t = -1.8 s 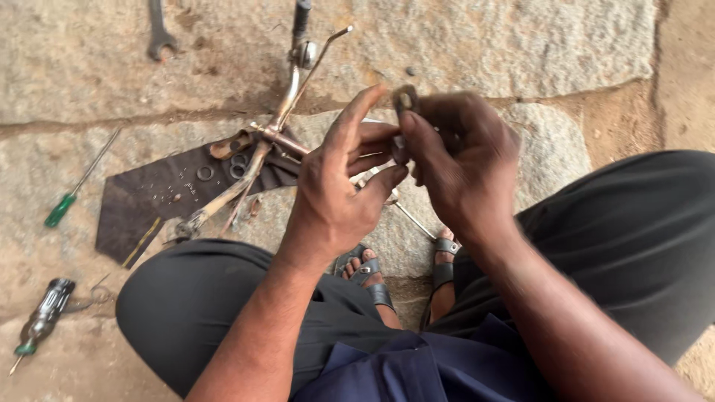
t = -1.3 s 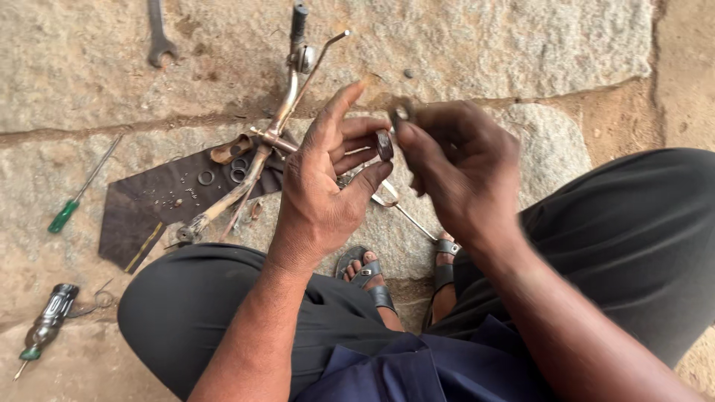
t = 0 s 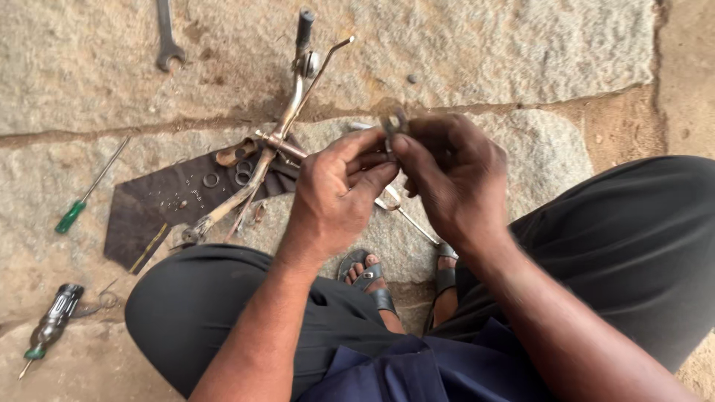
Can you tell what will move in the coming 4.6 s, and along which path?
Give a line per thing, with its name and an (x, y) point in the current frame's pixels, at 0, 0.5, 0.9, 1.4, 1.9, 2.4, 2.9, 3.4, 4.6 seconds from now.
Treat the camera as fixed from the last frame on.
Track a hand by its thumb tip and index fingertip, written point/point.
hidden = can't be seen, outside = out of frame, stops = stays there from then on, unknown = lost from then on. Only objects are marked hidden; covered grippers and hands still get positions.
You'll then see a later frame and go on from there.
silver ring nut: (390, 148) (391, 155) (385, 153) (383, 150) (395, 158) (390, 152) (391, 153) (397, 164) (399, 162)
flat slotted metal strip: (394, 124) (407, 115) (408, 116) (404, 150) (400, 121) (403, 112) (401, 135) (396, 116) (404, 103)
right hand: (403, 149)/(410, 141) (412, 138)/(420, 132) (415, 141)/(423, 135) (402, 153)/(413, 143) (406, 138)/(413, 131) (413, 130)/(419, 124) (404, 152)/(410, 140) (406, 135)/(414, 127) (412, 127)/(420, 119)

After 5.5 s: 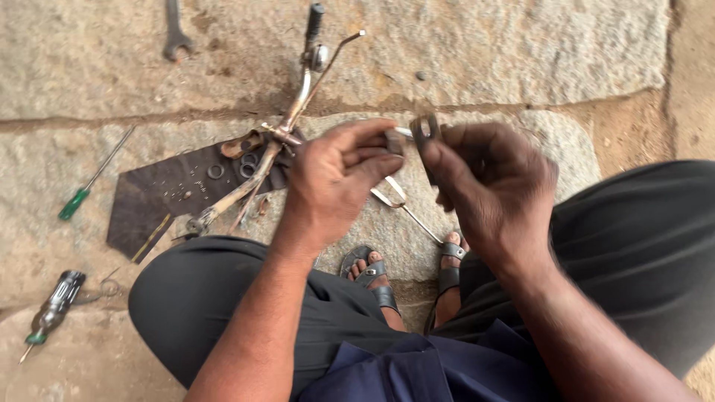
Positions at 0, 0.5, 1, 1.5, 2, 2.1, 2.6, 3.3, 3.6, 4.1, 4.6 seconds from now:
silver ring nut: (394, 143) (409, 150) (406, 151) (403, 145) (410, 151) (397, 142) (404, 143) (414, 152) (406, 148) (411, 154) (398, 148)
flat slotted metal strip: (426, 133) (417, 121) (426, 98) (420, 132) (412, 102) (421, 101) (441, 115) (425, 129) (422, 146) (419, 107) (426, 99)
left hand: (399, 157)/(394, 126) (408, 169)/(407, 133) (412, 170)/(407, 131) (405, 166)/(405, 121) (406, 169)/(408, 135) (400, 161)/(395, 124) (408, 164)/(403, 124) (409, 168)/(397, 106) (404, 161)/(376, 89) (411, 170)/(389, 92) (402, 163)/(374, 85)
right hand: (426, 135)/(434, 130) (420, 137)/(430, 133) (438, 116)/(444, 112) (421, 141)/(431, 132) (421, 132)/(427, 128) (429, 126)/(432, 122) (448, 136)/(452, 130) (423, 136)/(430, 130) (422, 146)/(429, 138) (425, 130)/(432, 129) (432, 130)/(439, 127)

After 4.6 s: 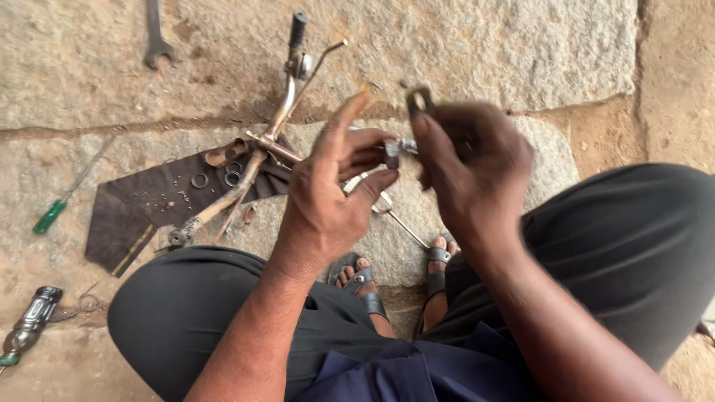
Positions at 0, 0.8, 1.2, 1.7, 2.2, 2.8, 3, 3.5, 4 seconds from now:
silver ring nut: (392, 154) (384, 147) (384, 144) (401, 157) (390, 152) (386, 154) (384, 166) (385, 170) hidden
flat slotted metal strip: (420, 105) (421, 114) (435, 113) (410, 113) (448, 119) (396, 159) (400, 161) (397, 170) hidden
left hand: (396, 169)/(368, 91) (393, 163)/(353, 82) (394, 167)/(388, 115) (407, 176)/(383, 100) (398, 168)/(361, 84) (388, 178)/(386, 135) (389, 192)/(389, 146) (386, 173)/(387, 162) (397, 180)/(398, 186)
right hand: (426, 136)/(433, 133) (418, 123)/(431, 121) (439, 128)/(443, 122) (419, 134)/(423, 127) (448, 129)/(451, 126) (412, 179)/(413, 164) (418, 169)/(411, 152) (414, 174)/(409, 165) (413, 187)/(412, 170)

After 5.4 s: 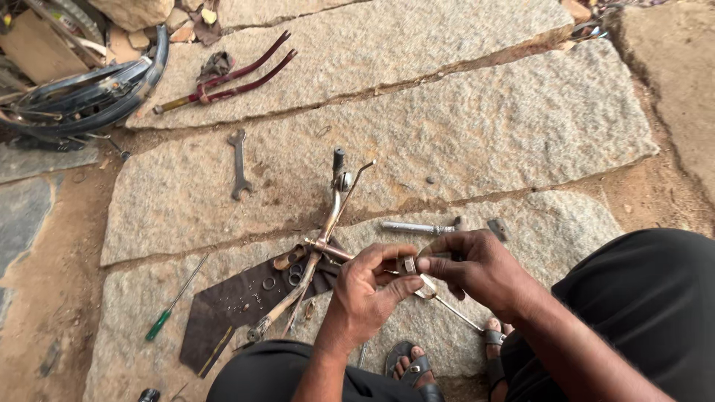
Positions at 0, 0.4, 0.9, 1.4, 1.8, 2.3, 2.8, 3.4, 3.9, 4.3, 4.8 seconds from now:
silver ring nut: (409, 266) (419, 262) (421, 261) (405, 257) (395, 254) (384, 251) (376, 256) (388, 243) (385, 234) (382, 226) (384, 227)
flat slotted metal strip: hidden hidden hidden hidden hidden hidden hidden (397, 235) (430, 223) (444, 214) (452, 217)
left hand: (415, 283)/(410, 256) (421, 272)/(416, 249) (411, 255)/(422, 261) (396, 244)/(417, 263) (367, 249)/(380, 249) (378, 259)/(378, 249) (373, 242)/(395, 252) (387, 261)/(372, 221) (388, 234)/(377, 197) (381, 231)/(396, 222) (370, 224)/(386, 218)
right hand: (424, 267)/(427, 273) (435, 264)/(435, 263) (429, 258)/(427, 254) (423, 264)/(413, 255) (401, 246)/(398, 237) (399, 243)/(402, 239) (385, 249)/(389, 247) (398, 234)/(403, 238) (447, 208)/(444, 214) (446, 216)/(457, 213) (474, 208)/(472, 206)

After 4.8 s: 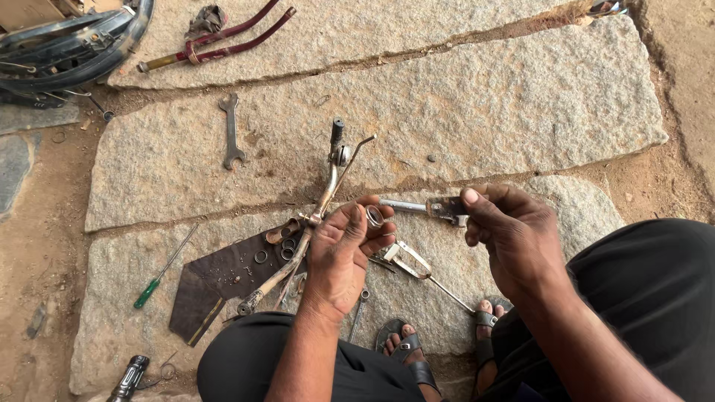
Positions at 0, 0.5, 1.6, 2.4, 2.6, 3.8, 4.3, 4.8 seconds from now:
silver ring nut: (374, 217) (386, 229) (362, 221) (356, 188) (367, 193) (375, 205) (370, 203) (368, 219)
flat slotted metal strip: (447, 207) (406, 227) (388, 214) (389, 198) (384, 196) (390, 218) (384, 216) (374, 212)
left hand: (360, 213)/(377, 207) (377, 220)/(398, 217) (347, 208)/(370, 202) (351, 189)/(358, 174) (358, 188)/(363, 173) (366, 206)/(376, 200) (367, 209)/(373, 198) (353, 202)/(377, 210)
right hand: (471, 199)/(468, 196) (428, 229)/(432, 226) (401, 217)/(407, 215) (395, 197)/(408, 213) (393, 194)/(394, 211) (399, 222)/(410, 240) (383, 216)/(394, 236) (383, 213)/(393, 214)

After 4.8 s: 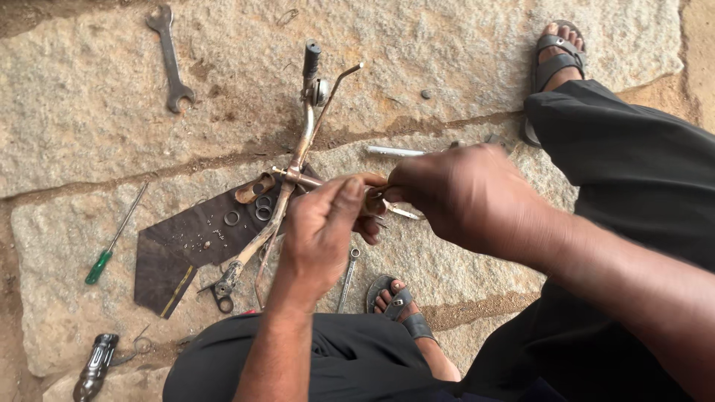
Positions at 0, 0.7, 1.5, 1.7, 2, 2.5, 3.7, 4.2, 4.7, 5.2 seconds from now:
silver ring nut: (374, 203) (360, 190) (354, 185) (358, 187) (361, 184) (355, 182) (362, 183) (347, 183) (346, 182) (361, 177)
flat slotted metal strip: (382, 192) (391, 176) hidden hidden hidden hidden hidden hidden hidden hidden
left hand: (355, 186)/(383, 185) (336, 172)/(373, 178) (336, 176)/(368, 174) (333, 176)/(370, 176) (337, 174)/(374, 174) (336, 183)/(362, 162) (335, 176)/(368, 170) (327, 171)/(355, 159) (332, 179)/(351, 157) (351, 183)/(362, 162)
right hand: (394, 196)/(406, 193) (412, 185)/(406, 183) (394, 215)/(364, 188) (397, 205)/(368, 181) (409, 201)/(377, 177) (392, 227)/(372, 206) (409, 196)/(367, 190) (387, 224)/(365, 205) (395, 215)/(375, 200) (394, 186)/(381, 170)

